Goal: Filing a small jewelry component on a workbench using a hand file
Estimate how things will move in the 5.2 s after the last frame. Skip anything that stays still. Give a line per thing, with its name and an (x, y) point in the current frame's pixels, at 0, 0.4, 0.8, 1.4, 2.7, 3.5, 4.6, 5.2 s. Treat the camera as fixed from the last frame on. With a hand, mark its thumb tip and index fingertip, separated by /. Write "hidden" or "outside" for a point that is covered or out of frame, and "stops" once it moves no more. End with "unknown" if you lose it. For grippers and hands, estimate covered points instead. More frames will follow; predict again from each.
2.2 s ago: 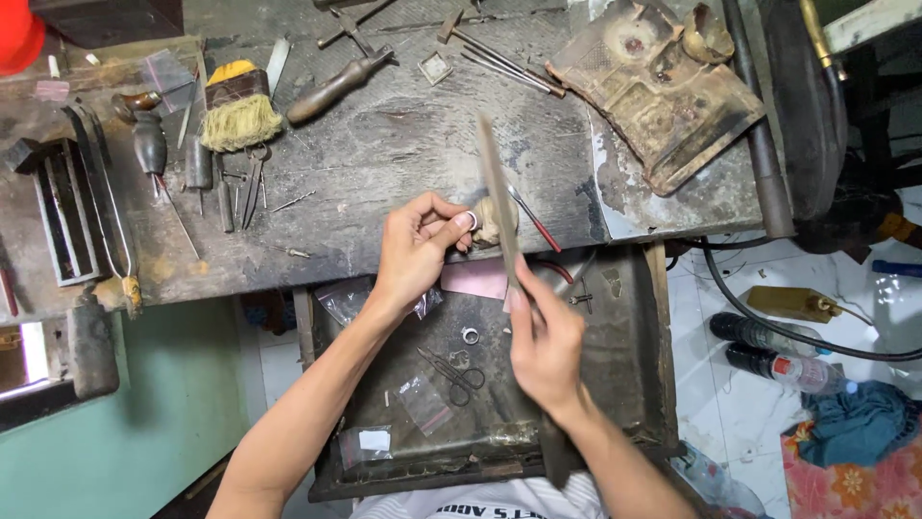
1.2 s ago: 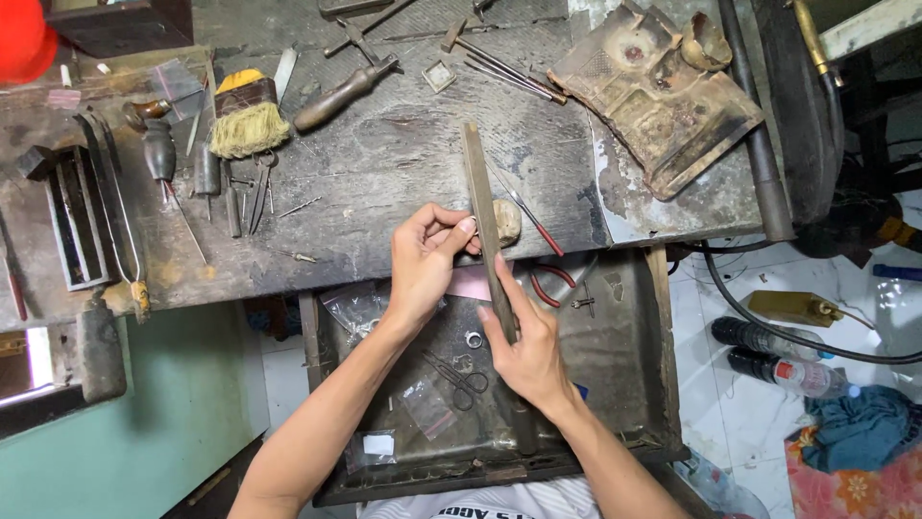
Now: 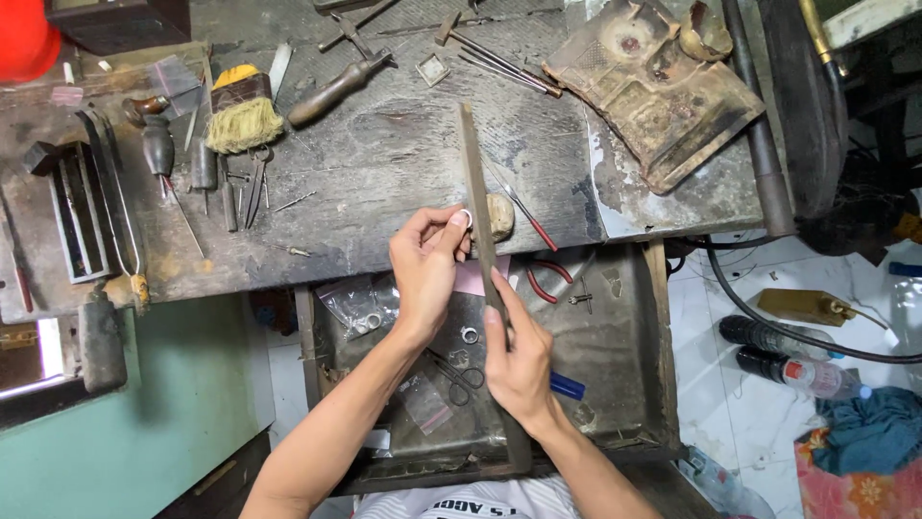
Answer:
long flat metal hand file: (491, 287) (517, 389) (482, 245) (514, 384) (508, 296) (486, 253) (522, 371) (489, 251)
right hand: (490, 313)/(495, 275) (515, 400)/(516, 366) (489, 267)/(482, 231) (509, 387)/(508, 354) (506, 327)/(511, 287) (490, 264)/(487, 227) (525, 389)/(523, 353) (488, 261)/(478, 225)

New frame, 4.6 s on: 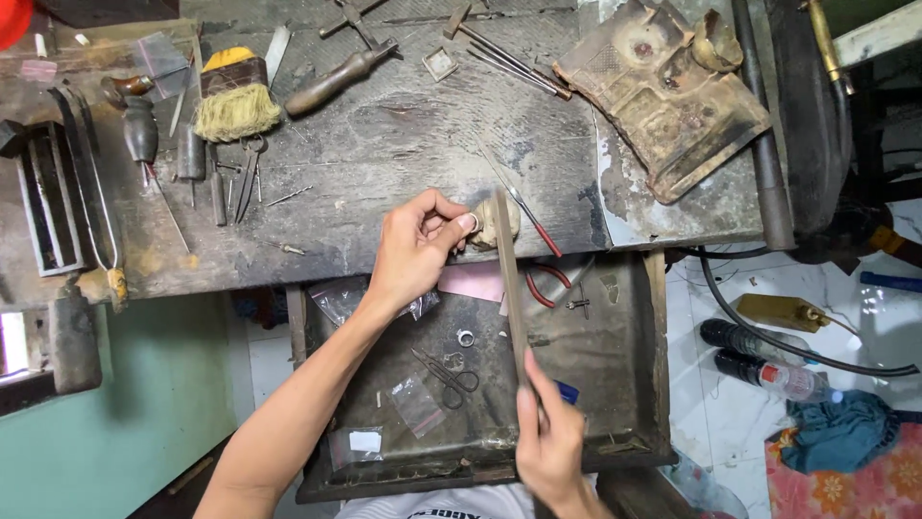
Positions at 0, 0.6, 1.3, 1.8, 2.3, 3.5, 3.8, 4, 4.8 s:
long flat metal hand file: (524, 378) (499, 257) (493, 241) (487, 246) (516, 301) (513, 391) (492, 248) (509, 286) (513, 293)
right hand: (526, 396)/(526, 360) (497, 268)/(488, 229) (491, 259)/(485, 222) (486, 269)/(486, 227) (516, 327)/(521, 286) (506, 396)/(515, 360) (489, 258)/(484, 218) (513, 318)/(511, 278) (515, 319)/(513, 278)

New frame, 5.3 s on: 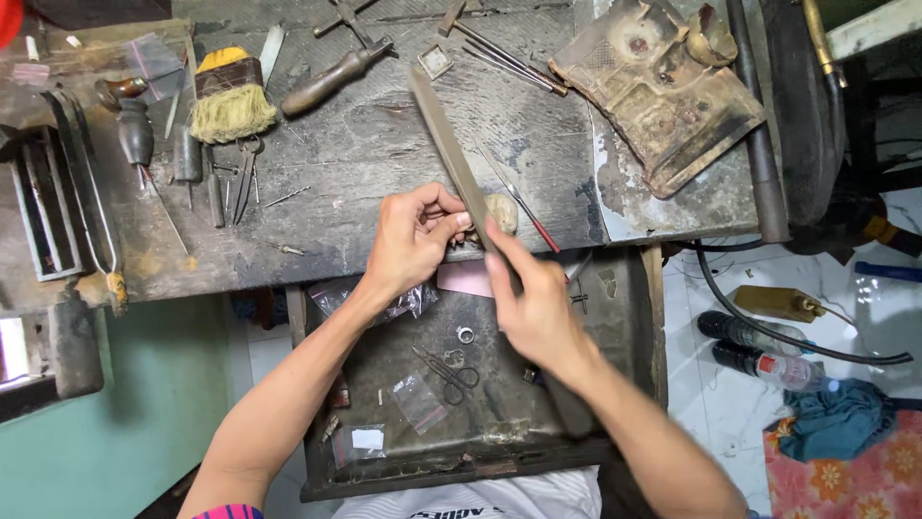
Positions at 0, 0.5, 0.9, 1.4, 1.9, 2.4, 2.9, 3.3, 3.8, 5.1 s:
long flat metal hand file: (496, 252) (528, 399) (482, 236) (482, 234) (512, 310) (491, 253) (519, 399) (490, 244) (507, 333) (517, 373)
right hand: (490, 263)/(487, 220) (526, 412)/(533, 374) (481, 244)/(474, 206) (483, 251)/(483, 211) (513, 342)/(518, 300) (490, 266)/(481, 228) (513, 401)/(514, 364) (484, 250)/(477, 212) (503, 354)/(510, 317) (517, 390)/(523, 349)

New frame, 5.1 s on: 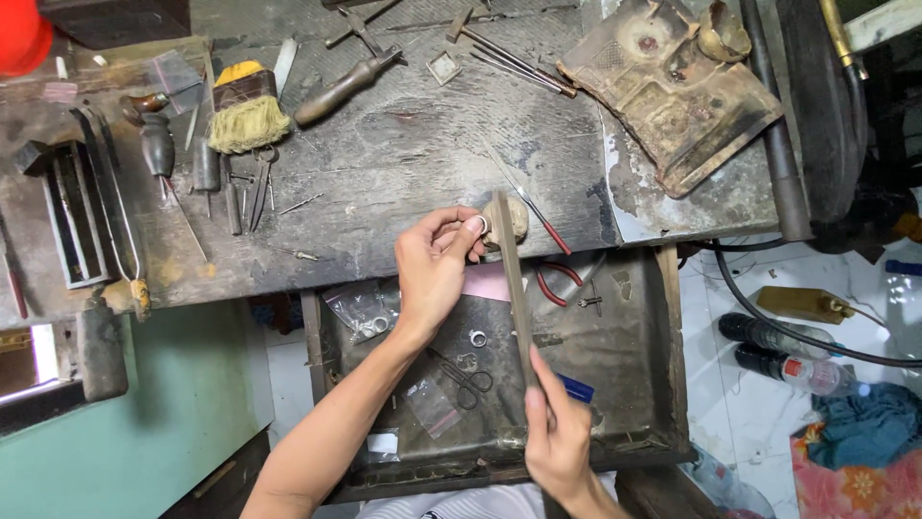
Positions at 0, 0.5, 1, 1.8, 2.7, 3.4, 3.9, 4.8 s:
long flat metal hand file: (532, 378) (496, 242) (515, 337) (513, 312) (499, 247) (494, 244) (521, 390) (510, 303)
right hand: (532, 394)/(537, 353) (500, 256)/(495, 216) (509, 358)/(514, 320) (509, 329)/(511, 294) (501, 258)/(495, 218) (494, 267)/(493, 225) (515, 391)/(522, 355) (505, 322)/(508, 283)

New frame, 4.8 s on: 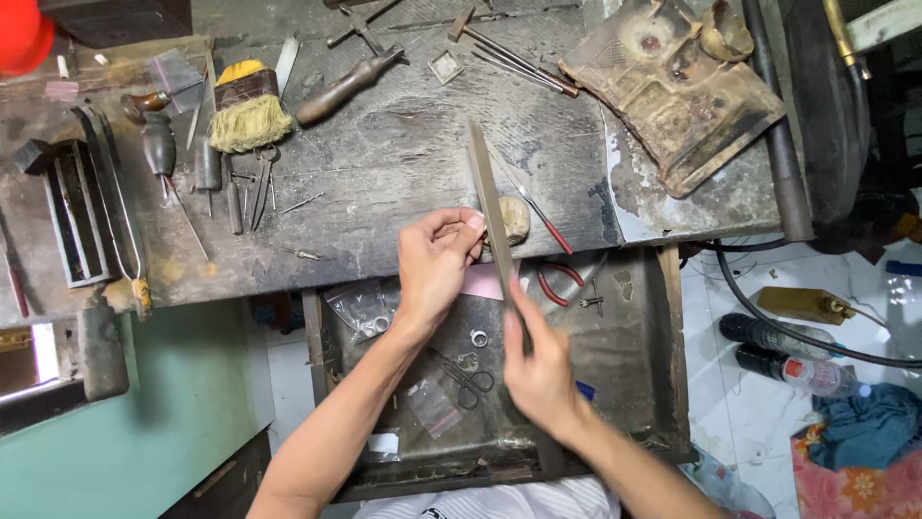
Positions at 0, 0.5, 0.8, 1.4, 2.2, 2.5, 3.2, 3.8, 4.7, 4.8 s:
long flat metal hand file: (513, 303) (529, 379) (514, 299) (531, 404) (530, 401) (502, 248) (498, 250) (503, 248) (504, 249) (518, 275)
right hand: (508, 321)/(512, 282) (531, 388)/(528, 348) (509, 307)/(502, 267) (530, 409)/(533, 374) (523, 404)/(533, 368) (499, 250)/(489, 209) (507, 265)/(502, 225) (498, 263)/(490, 224) (507, 274)/(500, 232) (518, 296)/(514, 253)

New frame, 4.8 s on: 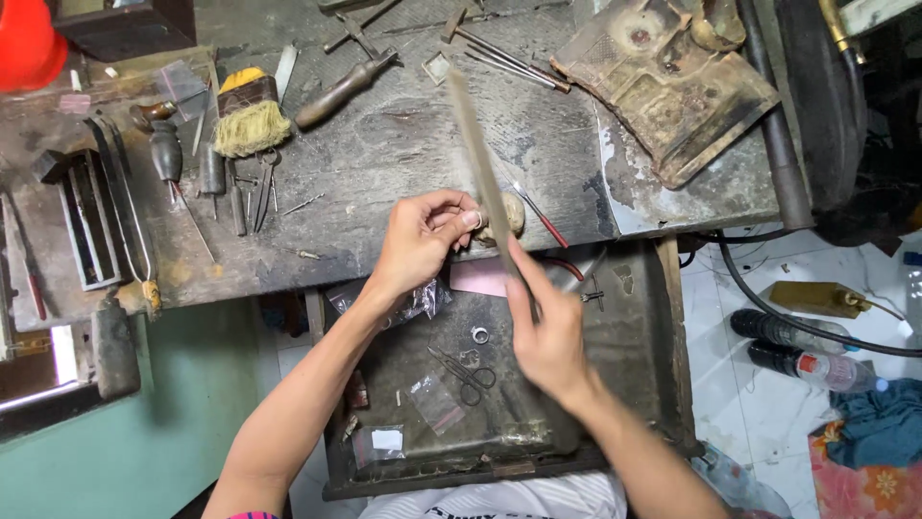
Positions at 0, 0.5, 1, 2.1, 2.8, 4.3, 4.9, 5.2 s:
long flat metal hand file: (511, 265) (505, 257) (535, 393) (579, 360) (567, 363) stops
small silver ring: (475, 219) (476, 225) (478, 221) (466, 235) (456, 226) (465, 232) stops
left hand: (475, 216)/(478, 210) (475, 216)/(479, 209) (474, 219)/(478, 210) (460, 243)/(460, 221) (447, 237)/(452, 214) (468, 241)/(468, 215) (466, 247)/(443, 193) (465, 245)/(432, 186)
right hand: (513, 286)/(507, 244) (499, 268)/(491, 232) (533, 397)/(532, 360) (559, 353)/(587, 316) (473, 513)/(499, 494) (481, 242)/(475, 231) (479, 238)/(473, 238) (478, 239)/(472, 239)

